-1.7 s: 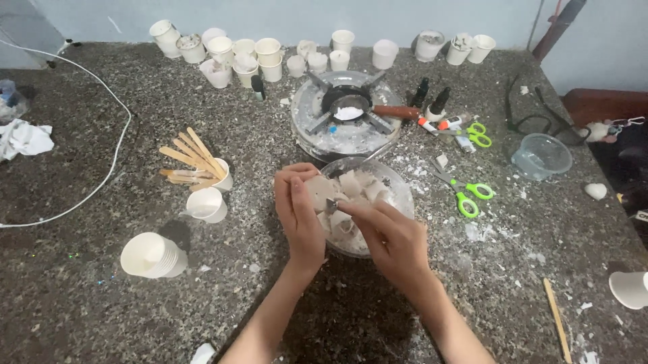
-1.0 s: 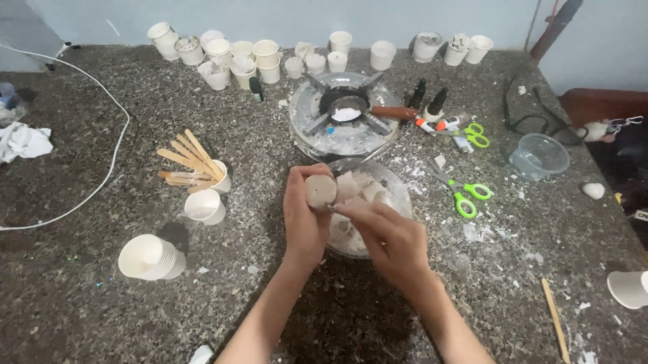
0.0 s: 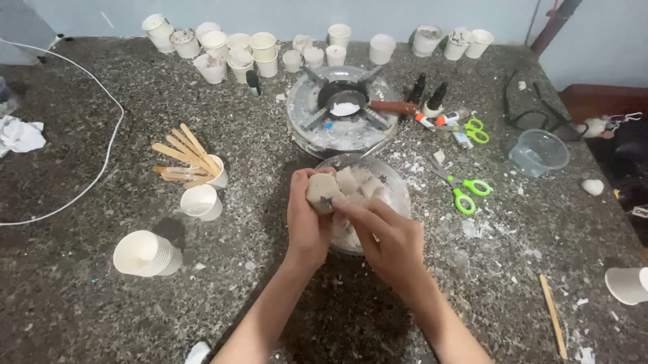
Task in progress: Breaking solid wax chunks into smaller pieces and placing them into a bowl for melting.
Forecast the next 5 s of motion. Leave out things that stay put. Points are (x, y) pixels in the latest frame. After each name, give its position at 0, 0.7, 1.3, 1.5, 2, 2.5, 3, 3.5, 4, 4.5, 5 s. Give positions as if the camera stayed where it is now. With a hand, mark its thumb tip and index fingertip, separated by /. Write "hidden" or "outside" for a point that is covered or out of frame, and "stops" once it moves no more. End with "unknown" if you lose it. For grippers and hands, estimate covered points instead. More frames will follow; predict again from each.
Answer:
small off-white wax candle: (322, 192) (324, 193) (322, 193) (324, 192) (327, 192) (329, 194) (334, 197) (328, 190) (336, 192) (322, 183) (326, 191)
slim metal craft knife: (330, 202) (332, 203) (329, 199) (331, 195) (349, 190) (358, 179) (355, 175) (333, 195) (361, 173) (362, 175) (334, 195)
left hand: (304, 172)/(319, 182) (311, 174)/(318, 180) (313, 175)/(320, 184) (315, 175)/(321, 183) (305, 169)/(335, 179) (317, 175)/(325, 189) (322, 173)/(326, 185) (313, 173)/(320, 181) (325, 167)/(340, 181) (343, 174)/(330, 170) (301, 167)/(326, 178)
right hand: (353, 213)/(333, 203) (355, 212)/(338, 203) (351, 213)/(334, 199) (355, 211)/(335, 197) (365, 208)/(351, 196) (376, 197)/(362, 182) (376, 192)/(363, 180) (356, 210)/(340, 198) (381, 191)/(369, 176) (379, 192)/(365, 179) (355, 208)/(339, 195)

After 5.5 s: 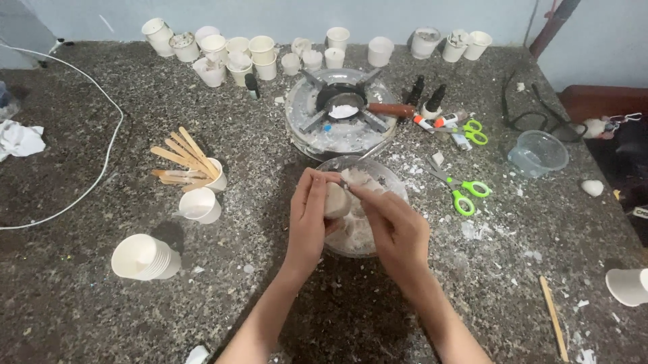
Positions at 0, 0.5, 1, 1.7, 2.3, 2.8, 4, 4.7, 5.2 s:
small off-white wax candle: (336, 201) (320, 193) (328, 200) (317, 195) (316, 195) (323, 201) (316, 198) stops
slim metal craft knife: (347, 186) (329, 198) (350, 181) (326, 202) (325, 205) (346, 183) (322, 209) stops
left hand: (316, 170)/(340, 185) (293, 168)/(323, 180) (303, 171)/(334, 187) (288, 173)/(320, 183) (285, 174)/(320, 182) (293, 179)/(330, 188) (284, 178)/(319, 183) stops
right hand: (367, 198)/(352, 188) (352, 213)/(336, 201) (372, 195)/(357, 184) (351, 213)/(335, 204) (348, 215)/(332, 208) (370, 199)/(355, 190) (347, 214)/(329, 209) (348, 213)/(332, 206) (347, 211)/(330, 203)

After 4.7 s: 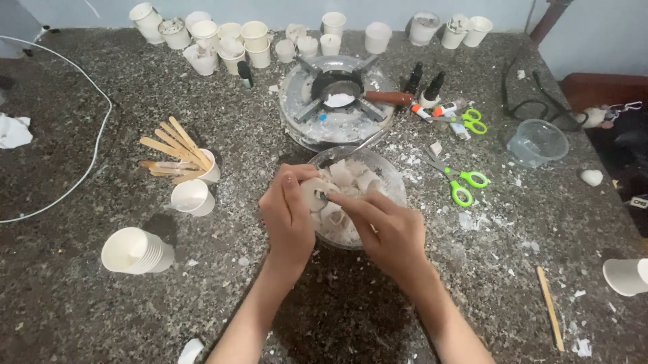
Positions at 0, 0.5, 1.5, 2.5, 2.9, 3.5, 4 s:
small off-white wax candle: (314, 193) (312, 192) (321, 173) (318, 175) (317, 177) (317, 169) (316, 175)
slim metal craft knife: (323, 196) (320, 197) (355, 171) (336, 188) (353, 174) (356, 180) (341, 189)
left hand: (279, 171)/(315, 177) (279, 171)/(312, 176) (298, 163)/(326, 152) (292, 168)/(310, 151) (287, 173)/(321, 167) (292, 160)/(317, 146) (311, 179)/(307, 157)
right hand: (346, 206)/(329, 199) (345, 204)/(327, 195) (373, 185)/(361, 175) (360, 201)/(346, 191) (371, 191)/(358, 173) (370, 193)/(357, 175) (356, 202)/(345, 185)

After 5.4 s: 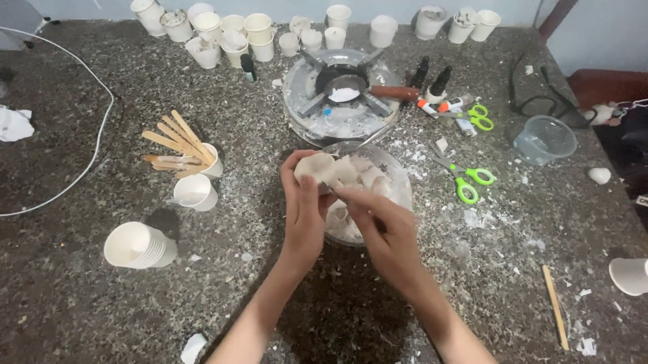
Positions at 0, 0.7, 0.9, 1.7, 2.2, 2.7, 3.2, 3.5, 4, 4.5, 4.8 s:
small off-white wax candle: (315, 170) (322, 170) (322, 173) (319, 174) (318, 171) (318, 174) (322, 176) (330, 183) (318, 171) (316, 172) (321, 174)
slim metal craft knife: (332, 189) (344, 177) (341, 182) (336, 180) (336, 185) (334, 185) (337, 180) (362, 171) (335, 184) (334, 188) (339, 182)
left hand: (299, 176)/(311, 156) (305, 167)/(313, 154) (310, 171)/(316, 159) (304, 176)/(321, 154) (303, 175)/(321, 150) (307, 177)/(311, 160) (309, 176)/(319, 162) (317, 180)/(333, 165) (310, 174)/(315, 157) (310, 175)/(313, 157) (313, 177)/(318, 161)
right hand: (353, 205)/(340, 190) (364, 195)/(350, 178) (360, 197)/(347, 183) (357, 198)/(345, 186) (357, 199)/(343, 186) (356, 199)/(342, 189) (357, 197)/(344, 185) (377, 181)/(368, 168) (357, 197)/(343, 185) (356, 199)/(344, 191) (361, 196)/(350, 188)

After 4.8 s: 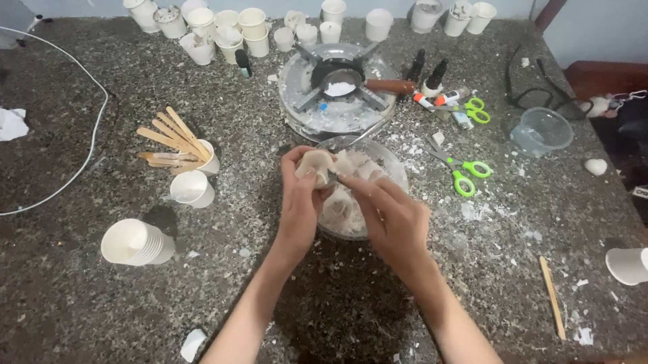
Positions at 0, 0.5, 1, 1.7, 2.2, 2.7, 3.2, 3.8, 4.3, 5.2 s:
slim metal craft knife: (334, 176) (329, 185) (332, 175) (330, 184) (333, 174) (333, 175) (351, 164) (331, 183) stops
right hand: (356, 189)/(345, 182) (349, 194)/(336, 188) (355, 189)/(343, 181) (349, 195)/(336, 185) (359, 188)/(344, 179) (361, 188)/(347, 181) (375, 175)/(362, 170) (351, 192)/(336, 187) (356, 188)/(343, 181) (354, 188)/(339, 181)

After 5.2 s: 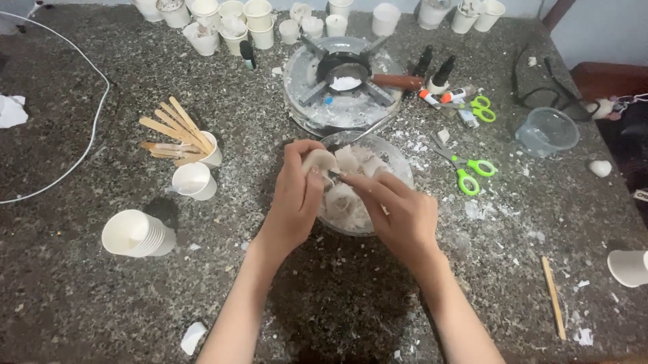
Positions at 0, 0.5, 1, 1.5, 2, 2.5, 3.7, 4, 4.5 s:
slim metal craft knife: (335, 175) (361, 162) (334, 179) (337, 175) (341, 173) (337, 178) (367, 159) (366, 177) (354, 181)
left hand: (310, 165)/(321, 149) (316, 171)/(328, 157) (308, 168)/(320, 153) (312, 168)/(327, 156) (316, 175)/(330, 162) (310, 170)/(324, 156) (318, 161)/(320, 142) (314, 160)/(334, 148) (329, 174)/(333, 152)
right hand: (359, 185)/(344, 178) (380, 171)/(368, 163) (358, 187)/(344, 182) (360, 186)/(346, 178) (363, 184)/(352, 177) (359, 188)/(345, 180) (385, 174)/(371, 158) (380, 184)/(360, 165) (357, 191)/(347, 164)

